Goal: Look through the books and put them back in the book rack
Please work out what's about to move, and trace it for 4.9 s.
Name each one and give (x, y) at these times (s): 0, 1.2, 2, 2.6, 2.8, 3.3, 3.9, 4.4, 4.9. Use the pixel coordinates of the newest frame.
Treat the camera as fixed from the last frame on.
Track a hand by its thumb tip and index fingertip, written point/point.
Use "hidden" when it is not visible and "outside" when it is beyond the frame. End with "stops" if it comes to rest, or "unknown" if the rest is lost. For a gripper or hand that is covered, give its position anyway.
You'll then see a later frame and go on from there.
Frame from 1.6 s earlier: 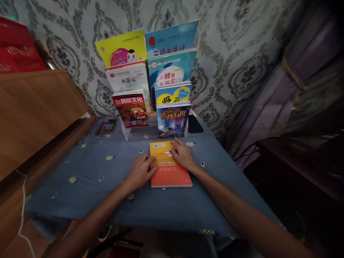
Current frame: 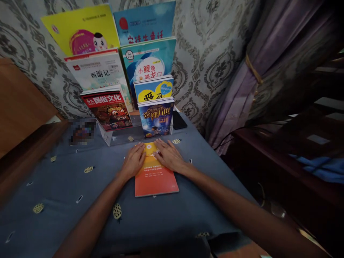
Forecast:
orange and yellow paperback book: (154, 167) (154, 167) (154, 157) (153, 160) (152, 160) (152, 158) (149, 159) (152, 157) (153, 158)
left hand: (145, 153)/(147, 146) (167, 196)/(175, 184) (166, 179)/(173, 169) (167, 183)/(171, 173) (148, 161)/(154, 159) (136, 157)/(142, 152) (137, 157)/(142, 152) (131, 155)/(134, 145) (131, 155)/(134, 143)
right hand: (154, 153)/(152, 143) (158, 146)/(152, 141) (159, 146)/(153, 142) (165, 170)/(157, 159) (166, 179)/(158, 165) (132, 199)/(131, 179) (142, 199)/(138, 180) (136, 156)/(131, 151) (137, 154)/(133, 147)

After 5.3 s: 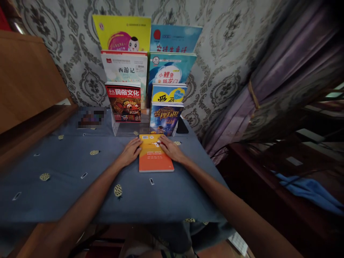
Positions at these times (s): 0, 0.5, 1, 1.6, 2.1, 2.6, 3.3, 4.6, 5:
orange and yellow paperback book: (155, 152) (156, 157) (158, 167) (158, 167) (157, 167) (159, 165) (158, 154) stops
left hand: (141, 148)/(143, 142) (142, 153)/(145, 146) (141, 162)/(145, 154) (139, 164)/(144, 155) (145, 159)/(145, 150) (152, 155)/(149, 149) (143, 158)/(151, 154) (145, 143)/(149, 139) (144, 143)/(146, 131)
right hand: (160, 144)/(157, 138) (163, 158)/(159, 146) (165, 169)/(161, 155) (171, 179)/(165, 164) (166, 172)/(162, 158) (166, 170)/(166, 153) (172, 155)/(162, 151) (165, 152)/(162, 147) (146, 144)/(140, 139)

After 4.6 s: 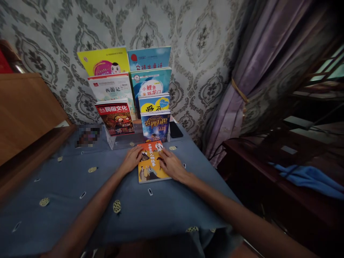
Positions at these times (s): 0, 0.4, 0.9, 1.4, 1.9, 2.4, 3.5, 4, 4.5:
left hand: (141, 153)/(144, 149) (140, 153)/(140, 141) (140, 153)/(143, 146) (157, 156)/(159, 149) (166, 177)/(177, 175) (139, 149)/(143, 144) stops
right hand: (160, 160)/(157, 154) (142, 154)/(136, 150) (160, 147)/(155, 145) (161, 144)/(155, 140) (160, 145)/(155, 141) (155, 151)/(151, 146) (146, 198)/(137, 184) unknown

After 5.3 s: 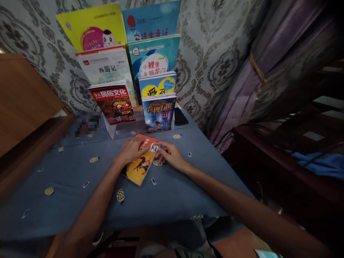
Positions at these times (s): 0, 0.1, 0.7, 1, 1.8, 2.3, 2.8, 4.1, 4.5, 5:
orange and yellow paperback book: (139, 158) (138, 158) (138, 156) (139, 156) (138, 156) (139, 157) (143, 156) (145, 156) (145, 151) (145, 149)
left hand: (148, 147)/(146, 143) (154, 153)/(150, 144) (154, 151)/(151, 152) (154, 149)/(151, 152) (156, 152)/(152, 152) (137, 183)/(144, 160) (151, 178)/(152, 165) (153, 180)/(154, 164) (152, 173)/(154, 158) (150, 163)/(154, 153)
right hand: (157, 149)/(152, 145) (161, 142)/(157, 138) (170, 136)/(164, 130) (169, 136)/(163, 130) (164, 140)/(159, 137) (160, 143)/(154, 137) (157, 146)/(149, 142) (155, 175)/(145, 150) (155, 168)/(147, 150) (155, 164)/(149, 149)

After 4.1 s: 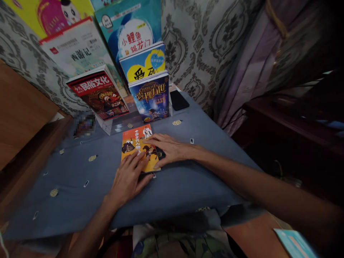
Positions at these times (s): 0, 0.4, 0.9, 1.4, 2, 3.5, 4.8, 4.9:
orange and yellow paperback book: (140, 149) (140, 144) (140, 142) (140, 143) (139, 145) (136, 146) (141, 145) (142, 145)
left hand: (151, 174)/(151, 157) (150, 166)/(151, 150) (147, 156)/(151, 145) (148, 132)/(151, 125) (133, 133)/(135, 128) stops
right hand: (153, 168)/(140, 143) (152, 161)/(143, 142) (152, 157)/(145, 142) (153, 158)/(145, 135) (152, 158)/(146, 140) (154, 164)/(141, 157) (140, 138)/(138, 129) (141, 135)/(139, 127)

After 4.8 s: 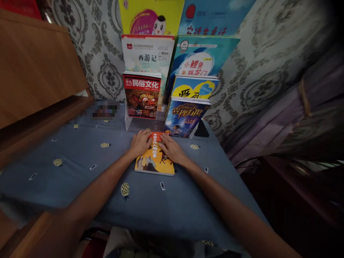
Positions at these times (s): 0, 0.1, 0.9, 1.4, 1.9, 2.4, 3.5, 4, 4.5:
orange and yellow paperback book: (155, 152) (155, 152) (153, 151) (154, 152) (154, 150) (161, 146) (168, 161) (162, 163) (164, 154)
left hand: (150, 138)/(154, 134) (150, 138)/(153, 134) (147, 138)/(146, 136) (145, 138)/(144, 132) (144, 133)/(144, 134) (152, 123)/(151, 127) (151, 187)/(156, 168) (144, 189)/(155, 173) (149, 177)/(158, 162)
right hand: (158, 145)/(157, 136) (159, 143)/(159, 134) (160, 155)/(163, 143) (162, 158)/(164, 148) (162, 155)/(166, 141) (174, 148)/(173, 144) (176, 168)/(173, 161) (174, 167)/(167, 159) (178, 158)/(168, 151)

